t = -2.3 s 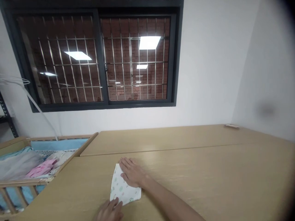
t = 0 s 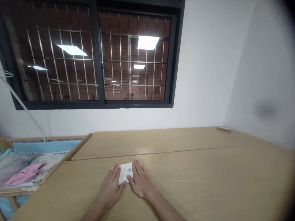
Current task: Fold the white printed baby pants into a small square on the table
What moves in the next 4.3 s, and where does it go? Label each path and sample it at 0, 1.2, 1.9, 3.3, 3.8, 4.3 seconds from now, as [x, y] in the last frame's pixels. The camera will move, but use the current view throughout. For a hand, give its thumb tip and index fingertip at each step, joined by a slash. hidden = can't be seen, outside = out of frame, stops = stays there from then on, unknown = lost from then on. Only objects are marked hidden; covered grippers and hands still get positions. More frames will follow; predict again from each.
left hand: [124, 181]/[122, 168] [123, 183]/[122, 174] [131, 196]/[132, 181] unknown
right hand: [128, 175]/[132, 162] [133, 161]/[135, 155] [129, 168]/[127, 159] unknown

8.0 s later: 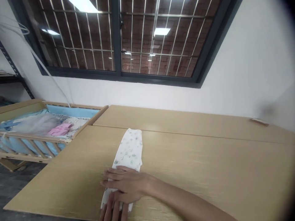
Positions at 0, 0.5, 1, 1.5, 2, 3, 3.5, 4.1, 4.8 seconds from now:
white printed baby pants: [125, 165] [125, 165] [125, 165] [134, 179] [135, 165] [136, 153] [139, 151] [144, 153] [143, 146]
right hand: [109, 198]/[100, 181] [128, 135]/[127, 128] [137, 146]/[133, 143] outside [144, 156]/[141, 153] [132, 144]/[128, 137] [141, 170]/[137, 157] [150, 153]/[148, 155] [146, 144]/[145, 135]

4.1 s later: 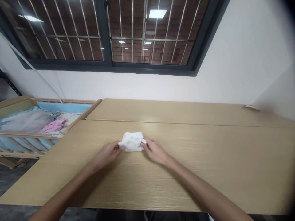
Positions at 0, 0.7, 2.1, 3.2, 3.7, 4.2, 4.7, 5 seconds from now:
left hand: [124, 147]/[123, 149] [129, 136]/[127, 126] [131, 144]/[126, 132] [131, 143]/[129, 133] [131, 143]/[127, 132] stops
right hand: [142, 142]/[140, 144] [138, 134]/[138, 126] [138, 138]/[140, 128] [138, 138]/[140, 128] [138, 137]/[140, 128] [142, 135]/[143, 126] [144, 137]/[141, 130] [144, 137]/[141, 130]

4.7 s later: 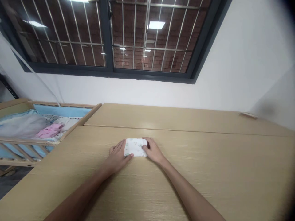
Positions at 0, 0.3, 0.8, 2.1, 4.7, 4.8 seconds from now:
left hand: [132, 153]/[127, 140] [132, 155]/[127, 138] [131, 155]/[129, 143] [139, 165]/[138, 153] unknown
right hand: [145, 146]/[142, 138] [144, 145]/[141, 138] [143, 154]/[138, 141] [133, 140]/[129, 134] unknown

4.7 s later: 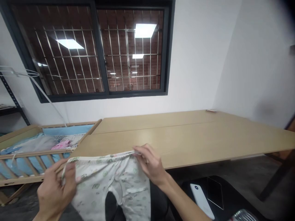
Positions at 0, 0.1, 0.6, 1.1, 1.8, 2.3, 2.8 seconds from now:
white printed baby pants: [111, 181] [118, 172] [130, 152] [131, 153] [130, 150] [132, 145] [132, 145]
right hand: [138, 155]/[131, 148] [140, 145]/[137, 141] [142, 133]/[141, 134] [141, 130]/[140, 131] [141, 128]/[140, 128] stops

